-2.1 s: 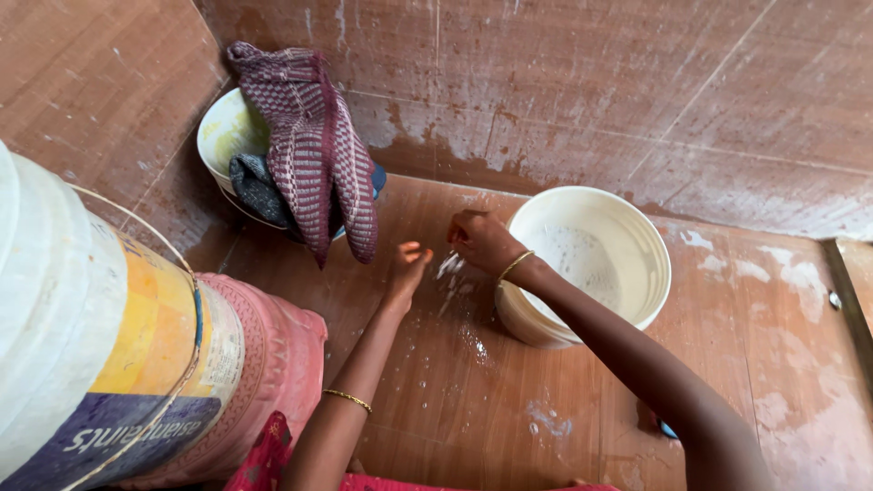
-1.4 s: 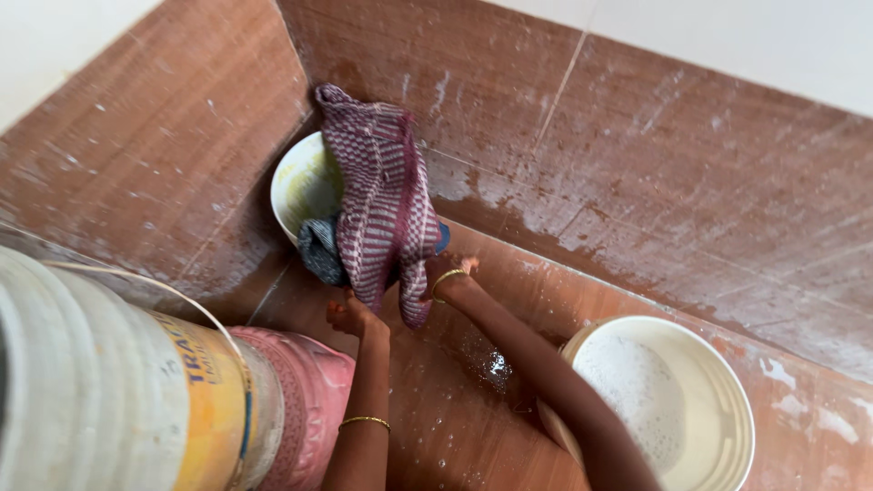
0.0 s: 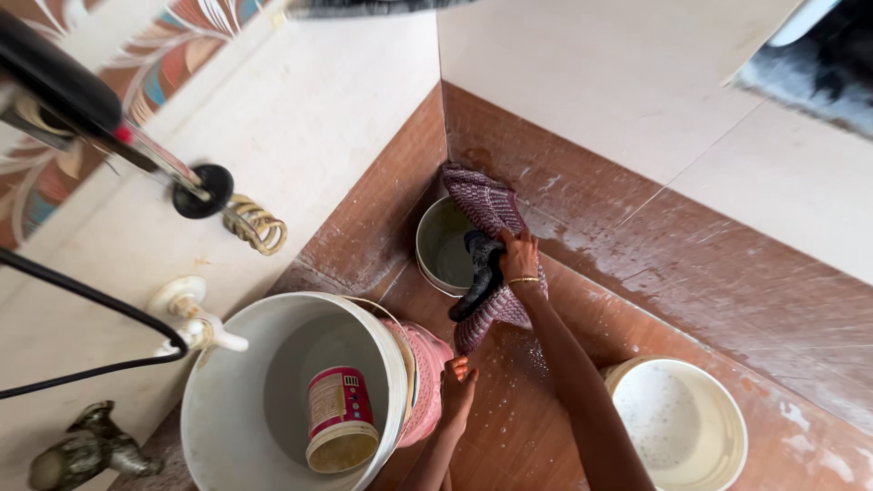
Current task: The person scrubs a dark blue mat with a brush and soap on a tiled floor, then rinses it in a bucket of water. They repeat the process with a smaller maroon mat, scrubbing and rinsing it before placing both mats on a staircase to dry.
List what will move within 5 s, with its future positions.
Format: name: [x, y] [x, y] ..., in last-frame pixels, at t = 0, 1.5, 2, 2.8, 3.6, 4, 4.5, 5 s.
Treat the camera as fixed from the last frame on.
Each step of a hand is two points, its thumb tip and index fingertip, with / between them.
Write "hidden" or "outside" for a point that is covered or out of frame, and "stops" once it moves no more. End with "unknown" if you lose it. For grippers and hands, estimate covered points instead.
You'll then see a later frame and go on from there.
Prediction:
dark blue mat: [480, 273] outside hidden hidden hidden hidden hidden hidden
maroon patterned mat: [502, 245] outside outside hidden hidden hidden hidden hidden
left hand: [474, 369]/[463, 359] outside unknown

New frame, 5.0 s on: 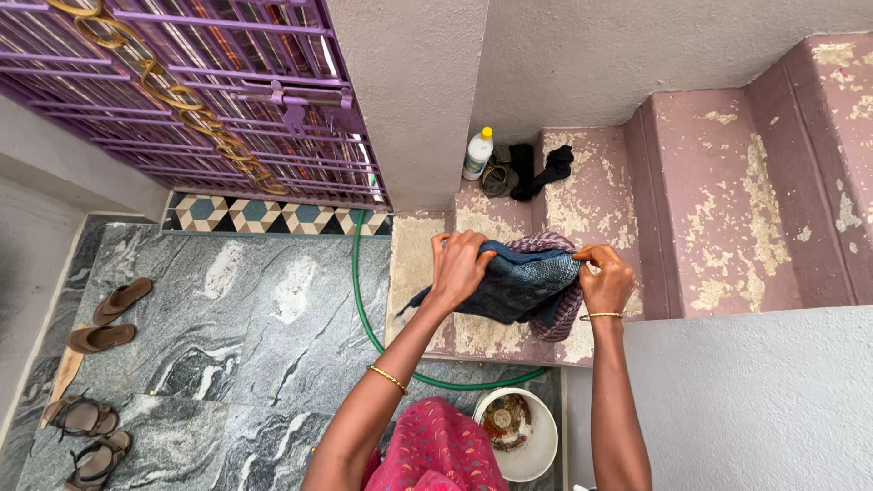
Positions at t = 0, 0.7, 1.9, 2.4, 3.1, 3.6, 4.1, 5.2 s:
dark blue mat: [516, 282] [521, 202] [496, 155] outside outside stops
maroon patterned mat: [559, 303] [497, 251] [497, 251] [497, 251] [497, 251] [519, 250] [512, 232] [573, 166]
left hand: [492, 251]/[485, 240] [577, 141]/[573, 122] [428, 35]/[407, 12] unknown
right hand: [583, 264]/[575, 255] [554, 199]/[561, 168] [555, 136]/[588, 131] [597, 4]/outside [562, 90]/[570, 67] [559, 269]/[575, 251] [539, 238]/[544, 229] [591, 212]/[593, 206]

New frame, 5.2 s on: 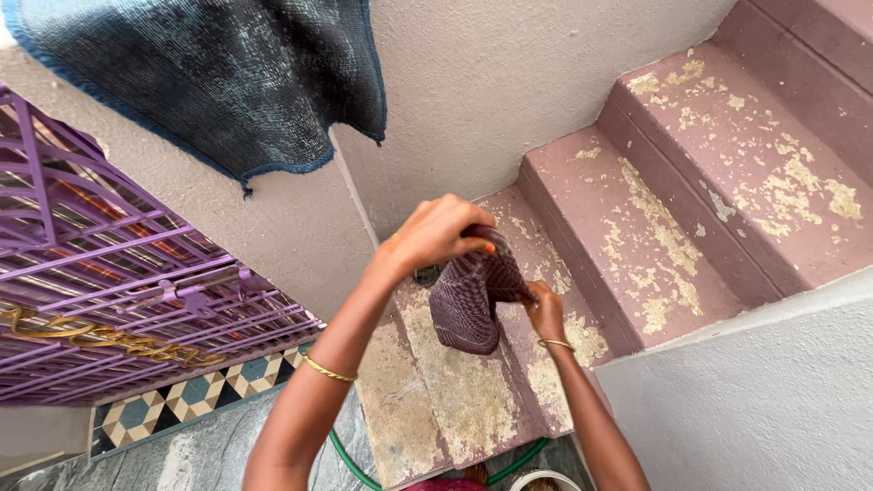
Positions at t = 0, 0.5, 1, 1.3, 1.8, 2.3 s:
maroon patterned mat: [475, 289] [487, 166] [486, 214] [444, 137] outside outside
left hand: [489, 251]/[486, 235] [376, 16]/outside [423, 87]/[408, 62] outside unknown
right hand: [518, 296]/[518, 289] [742, 183]/[784, 182] [532, 226]/[545, 204] [556, 155]/[571, 123] outside [507, 141]/[516, 98]

